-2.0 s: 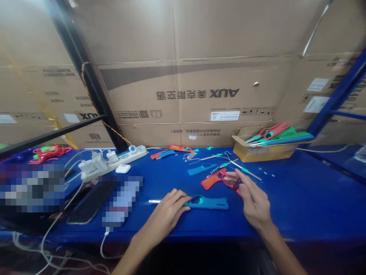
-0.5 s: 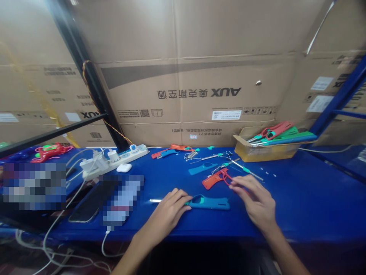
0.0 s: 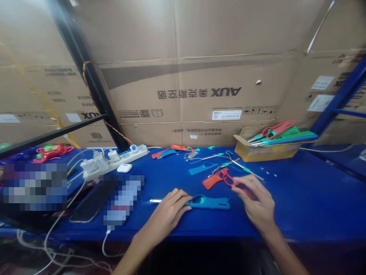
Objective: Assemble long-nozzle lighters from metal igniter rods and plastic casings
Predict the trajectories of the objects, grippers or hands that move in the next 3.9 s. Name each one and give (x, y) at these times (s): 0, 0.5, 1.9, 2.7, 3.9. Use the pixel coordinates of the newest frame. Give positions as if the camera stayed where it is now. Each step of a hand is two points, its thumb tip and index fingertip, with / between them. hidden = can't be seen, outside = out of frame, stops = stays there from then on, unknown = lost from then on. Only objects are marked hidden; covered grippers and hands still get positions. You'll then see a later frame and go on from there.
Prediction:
small dark red screwdriver: (244, 190) (235, 184) (241, 188) (239, 191) (238, 182)
right hand: (235, 187)/(232, 180) (236, 186)/(231, 173) (231, 188)/(228, 181) (237, 192)/(235, 188) (225, 184)/(228, 185)

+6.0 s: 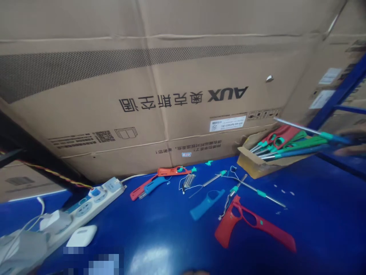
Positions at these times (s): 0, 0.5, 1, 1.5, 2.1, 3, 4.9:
blue plastic casing half: (154, 184) (154, 184) (154, 184) (149, 177) (243, 270) outside outside
metal igniter rod with green collar and wires: (216, 177) (216, 177) (216, 177) (216, 177) (216, 177) (212, 173) outside

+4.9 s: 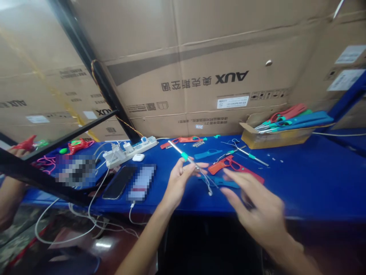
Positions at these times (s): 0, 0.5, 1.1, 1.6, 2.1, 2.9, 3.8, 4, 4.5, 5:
small dark red screwdriver: hidden (218, 184) (223, 184) (231, 185) (236, 188) (242, 187) (242, 188) (242, 188) (236, 190) (245, 189)
metal igniter rod with green collar and wires: (183, 154) (190, 172) (192, 176) (190, 174) (191, 177) (194, 183) (193, 183) (193, 184) (191, 183) (195, 183)
left hand: (196, 163)/(195, 161) (205, 176)/(202, 173) (197, 178)/(203, 173) (193, 177)/(196, 171) (195, 179)/(200, 175) (201, 185)/(207, 185) (203, 187)/(207, 186) (203, 187)/(206, 185) (204, 186)/(204, 182) (211, 181)/(210, 180)

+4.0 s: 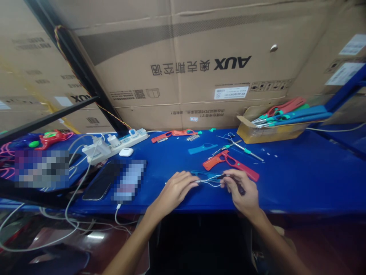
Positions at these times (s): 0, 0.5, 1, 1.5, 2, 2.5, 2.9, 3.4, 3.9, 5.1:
small dark red screwdriver: (239, 186) (232, 188) (243, 187) (239, 189) (236, 189) (236, 189) (236, 191) (231, 188) stops
left hand: (197, 185)/(200, 182) (198, 184)/(199, 179) (206, 179)/(205, 177) (211, 187)/(206, 179) (208, 182)/(205, 180) (206, 180)/(205, 179) (206, 181)/(207, 177) (204, 180)/(204, 184) (200, 186)/(198, 172) (204, 184)/(203, 177)
right hand: (225, 178)/(224, 173) (219, 182)/(218, 172) (226, 180)/(227, 174) (222, 183)/(222, 180) (220, 185)/(220, 180) (220, 183)/(217, 174) (221, 187)/(215, 178) (218, 184)/(215, 183) (216, 183)/(213, 182) (216, 185)/(213, 185)

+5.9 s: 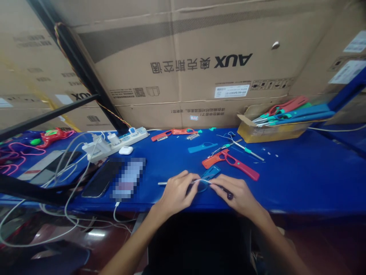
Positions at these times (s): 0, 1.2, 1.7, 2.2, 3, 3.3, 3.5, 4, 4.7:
small dark red screwdriver: (227, 192) (221, 189) (243, 192) (251, 199) (246, 192) (245, 190) (246, 189) (246, 190) (249, 193)
blue plastic casing half: (208, 176) (202, 192) (202, 185) (205, 181) (202, 182) stops
metal igniter rod with green collar and wires: (180, 183) (175, 192) (174, 187) stops
left hand: (198, 183)/(200, 182) (191, 190)/(196, 186) (189, 187)/(193, 184) (187, 184)/(191, 180) (188, 183)/(194, 181) (188, 184)/(189, 181) (188, 184)/(187, 185) stops
right hand: (215, 188)/(208, 184) (207, 196)/(206, 185) (203, 193)/(205, 180) (214, 195)/(213, 191) (213, 182)/(208, 182) (212, 182)/(207, 181) (213, 183)/(207, 182) (213, 182)/(208, 182) (214, 186)/(208, 183)

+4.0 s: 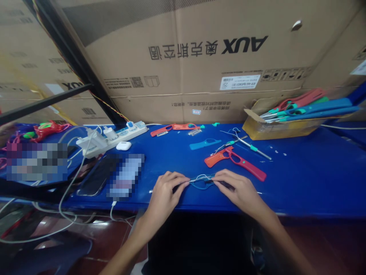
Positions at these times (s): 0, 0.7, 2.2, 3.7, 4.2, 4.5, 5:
left hand: (187, 182)/(191, 182) (188, 183)/(191, 184) (202, 181)/(202, 178) (201, 181)/(206, 180) (201, 182)/(204, 173) (191, 182)/(192, 182) (194, 182)/(195, 183)
right hand: (216, 182)/(211, 182) (217, 186)/(210, 182) (215, 190)/(210, 182) (213, 189)/(207, 180) (213, 190)/(207, 179) (215, 188)/(207, 180) (216, 189)/(208, 181)

